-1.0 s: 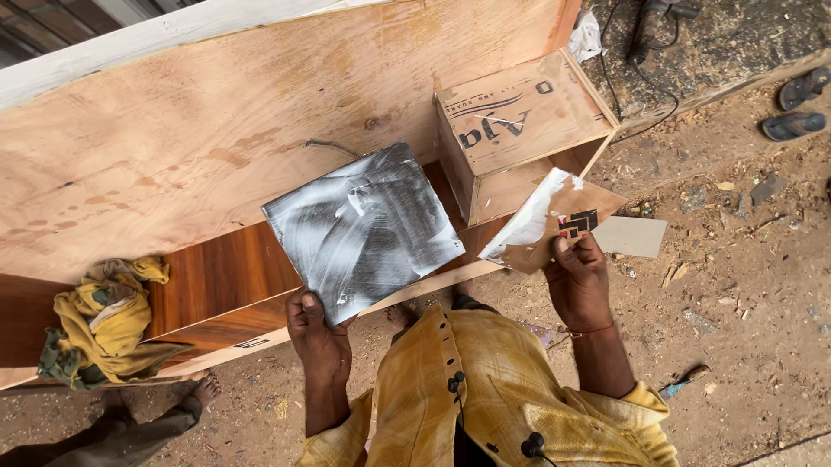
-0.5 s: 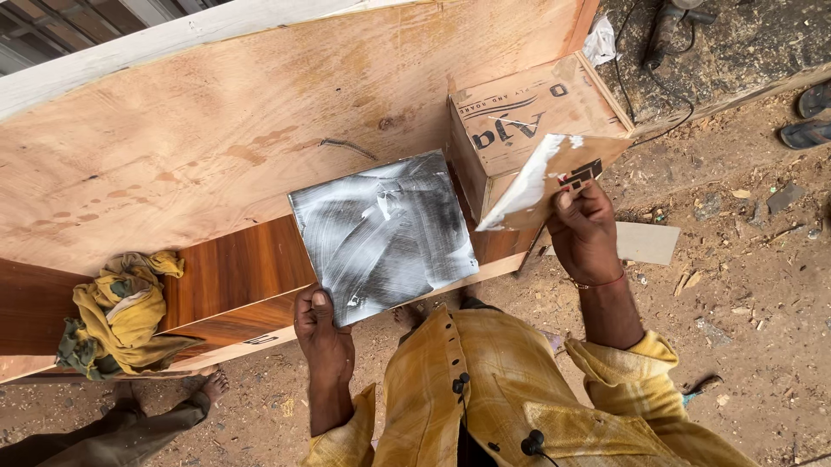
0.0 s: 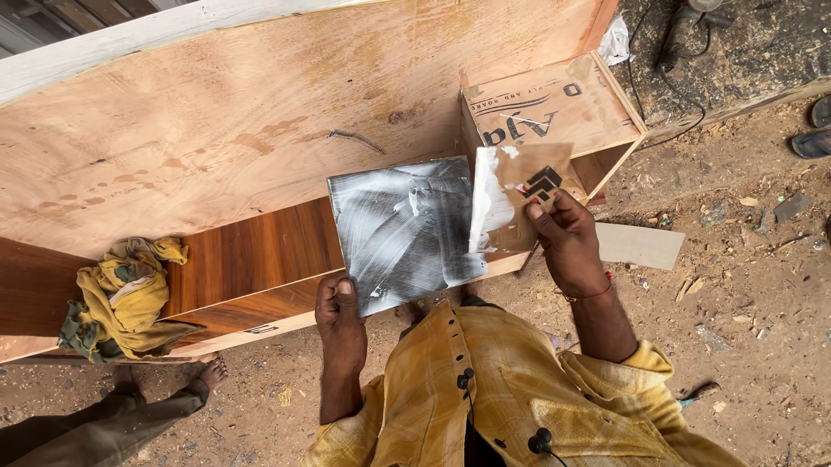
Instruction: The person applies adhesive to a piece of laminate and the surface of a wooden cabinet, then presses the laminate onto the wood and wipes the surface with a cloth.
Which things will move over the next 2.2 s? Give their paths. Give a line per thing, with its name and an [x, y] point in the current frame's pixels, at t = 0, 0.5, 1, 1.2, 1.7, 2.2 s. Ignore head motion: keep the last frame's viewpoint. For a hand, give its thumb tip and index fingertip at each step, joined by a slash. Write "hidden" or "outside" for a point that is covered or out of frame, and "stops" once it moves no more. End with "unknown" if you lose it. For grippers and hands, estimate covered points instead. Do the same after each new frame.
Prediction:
dark square laminate piece smeared with white glue: [405, 233] [422, 232] [425, 252] [413, 248] [377, 245] [372, 266]
brown glue spreader with black logo: [519, 197] [483, 197] [450, 212] [454, 207] [567, 252] [545, 193]
left hand: [345, 287]/[357, 282] [385, 293]/[391, 284] [408, 284]/[410, 278] [397, 285]/[401, 279] [329, 286]/[334, 285] [324, 314]/[328, 313]
right hand: [533, 211]/[529, 199] [496, 203]/[488, 195] [470, 217]/[461, 205] [485, 217]/[473, 199] [582, 221]/[569, 214] [544, 161]/[546, 139]

